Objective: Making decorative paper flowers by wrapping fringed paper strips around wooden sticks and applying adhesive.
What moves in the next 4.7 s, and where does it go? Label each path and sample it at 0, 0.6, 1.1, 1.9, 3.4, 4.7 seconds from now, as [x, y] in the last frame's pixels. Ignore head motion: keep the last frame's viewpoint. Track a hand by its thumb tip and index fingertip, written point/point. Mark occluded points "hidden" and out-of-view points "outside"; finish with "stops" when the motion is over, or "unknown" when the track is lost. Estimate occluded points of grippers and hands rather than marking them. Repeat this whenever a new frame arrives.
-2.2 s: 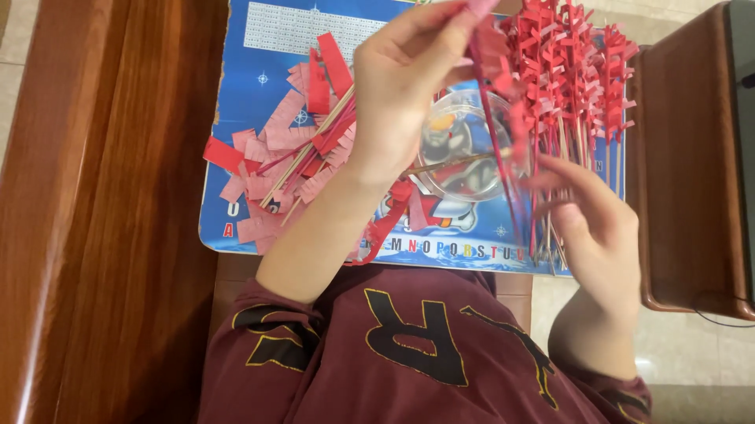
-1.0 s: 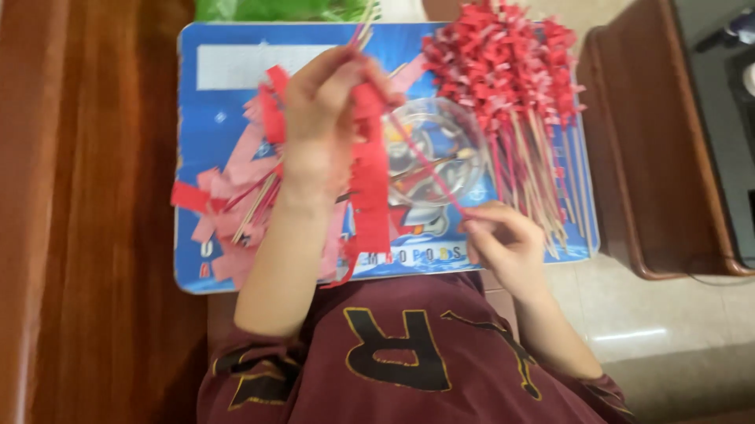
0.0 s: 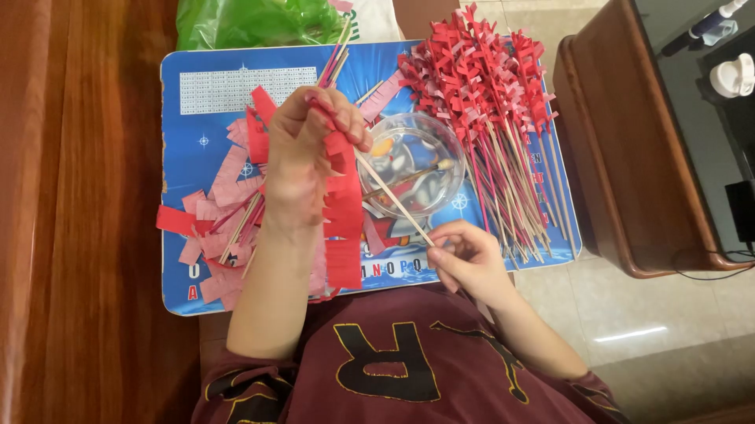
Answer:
thin pink wooden stick: [385, 188] [392, 190] [392, 190] [405, 182] [408, 178] [405, 184]
red fringed paper strip: [342, 198] [369, 204] [364, 208] [385, 155] [363, 177] [381, 165]
left hand: [315, 114]/[332, 115] [325, 122]/[348, 107] [328, 126]/[358, 136] [354, 110]/[365, 86] [357, 114]/[374, 87] [353, 116]/[382, 102]

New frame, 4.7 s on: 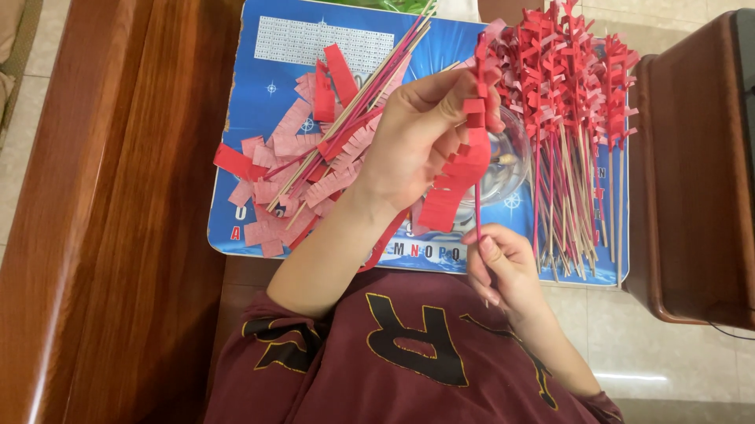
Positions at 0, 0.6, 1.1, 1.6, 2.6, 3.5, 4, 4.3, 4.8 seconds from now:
thin pink wooden stick: [479, 173] [473, 172] [479, 166] [480, 169] [472, 169] [474, 155] [487, 155] [490, 158] [483, 154]
red fringed paper strip: [470, 147] [463, 140] [474, 123] [474, 126] [473, 134] [484, 102] [496, 111] [498, 110] [486, 105]
left hand: [458, 89]/[488, 82] [452, 83]/[477, 83] [451, 89]/[475, 71] [463, 99]/[485, 83] [471, 120]/[489, 113] [469, 120]/[482, 111] [474, 129]/[498, 118] [478, 133]/[499, 122] [484, 137]/[498, 140]
right hand: [489, 238]/[467, 241] [489, 237]/[466, 229] [491, 225]/[475, 225] [494, 228]/[472, 230] [476, 236]/[454, 228] [475, 230]/[451, 226] [493, 225]/[464, 227] [500, 224]/[472, 229] [486, 226]/[474, 213]

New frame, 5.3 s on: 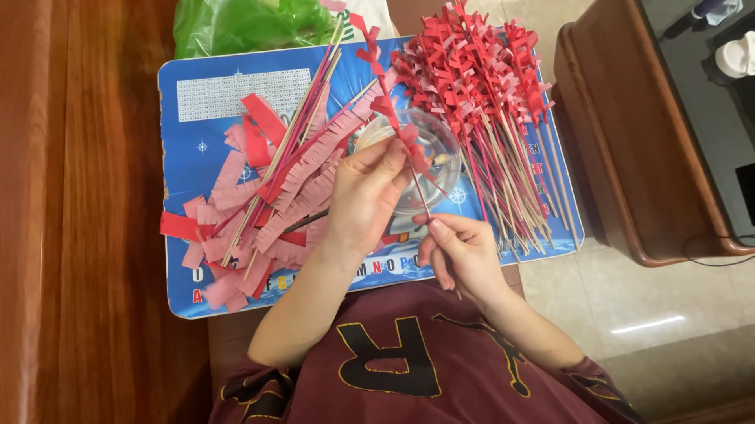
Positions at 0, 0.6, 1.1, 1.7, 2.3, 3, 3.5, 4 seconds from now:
thin pink wooden stick: [408, 159] [403, 148] [412, 155] [422, 159] [374, 153] [378, 150] [396, 166] [394, 160]
red fringed paper strip: [393, 114] [387, 106] [394, 112] [404, 110] [358, 116] [359, 112] [367, 111] [359, 116]
left hand: [393, 151]/[409, 135] [396, 146]/[411, 128] [397, 152]/[413, 136] [408, 159]/[424, 148] [365, 148]/[373, 135] [367, 143]/[374, 132] [379, 149]/[388, 137] [370, 143]/[377, 135]
right hand: [438, 223]/[416, 222] [437, 222]/[420, 211] [442, 217]/[420, 208] [454, 212]/[428, 214] [415, 172]/[411, 135] [446, 171]/[434, 147] [446, 188]/[414, 161] [416, 196]/[413, 182]

